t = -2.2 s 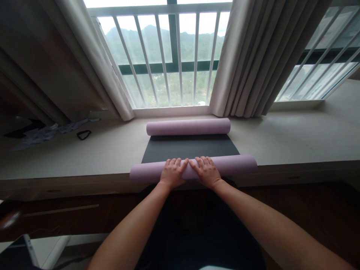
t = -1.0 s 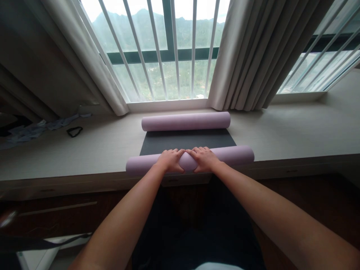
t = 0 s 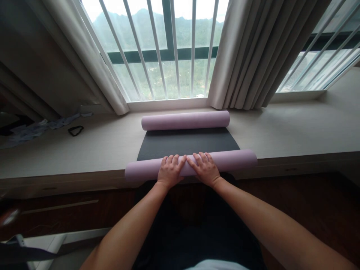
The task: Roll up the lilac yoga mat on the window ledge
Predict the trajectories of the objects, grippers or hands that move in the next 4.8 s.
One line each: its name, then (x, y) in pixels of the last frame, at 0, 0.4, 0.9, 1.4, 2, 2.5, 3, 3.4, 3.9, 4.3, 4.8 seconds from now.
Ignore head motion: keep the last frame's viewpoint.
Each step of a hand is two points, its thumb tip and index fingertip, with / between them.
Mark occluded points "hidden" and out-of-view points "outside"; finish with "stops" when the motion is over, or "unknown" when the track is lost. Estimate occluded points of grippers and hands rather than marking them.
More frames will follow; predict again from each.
right hand: (194, 170)/(186, 158) (196, 171)/(187, 154) (194, 169)/(187, 150) (193, 168)/(186, 149) (193, 168)/(186, 149) (193, 168)/(185, 149) (193, 169)/(186, 149) (194, 170)/(187, 151) (195, 171)/(186, 153) (193, 169)/(187, 151) (193, 168)/(185, 149)

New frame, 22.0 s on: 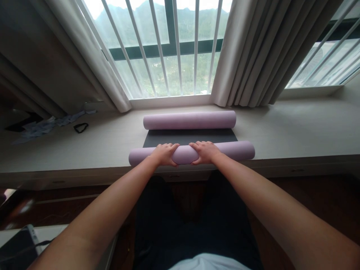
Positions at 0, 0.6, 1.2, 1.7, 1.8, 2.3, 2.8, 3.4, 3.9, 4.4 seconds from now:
left hand: (177, 166)/(179, 145) (178, 165)/(180, 146) (177, 165)/(179, 147) (178, 164)/(180, 147) (178, 163)/(180, 147) (178, 164)/(180, 147) (179, 166)/(180, 148) (178, 159)/(180, 148) (178, 160)/(181, 147) (179, 164)/(180, 148)
right hand: (192, 164)/(190, 145) (191, 162)/(189, 144) (191, 163)/(190, 146) (192, 161)/(190, 146) (191, 160)/(190, 145) (192, 160)/(190, 145) (192, 163)/(190, 147) (192, 156)/(190, 146) (192, 157)/(190, 146) (192, 161)/(190, 144)

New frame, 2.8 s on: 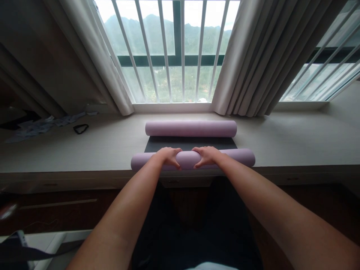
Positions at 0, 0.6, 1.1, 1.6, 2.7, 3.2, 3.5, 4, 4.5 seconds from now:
left hand: (181, 171)/(182, 154) (181, 164)/(182, 154) (181, 166)/(183, 152) (181, 169)/(182, 153) (180, 161)/(181, 151) (182, 168)/(182, 152) (183, 167)/(183, 150) (184, 158)/(183, 142) (184, 159)/(182, 143)
right hand: (195, 169)/(192, 153) (194, 162)/(192, 152) (194, 163)/(192, 152) (194, 167)/(192, 150) (193, 166)/(190, 149) (194, 168)/(191, 150) (194, 167)/(190, 150) (193, 159)/(191, 149) (193, 161)/(191, 149)

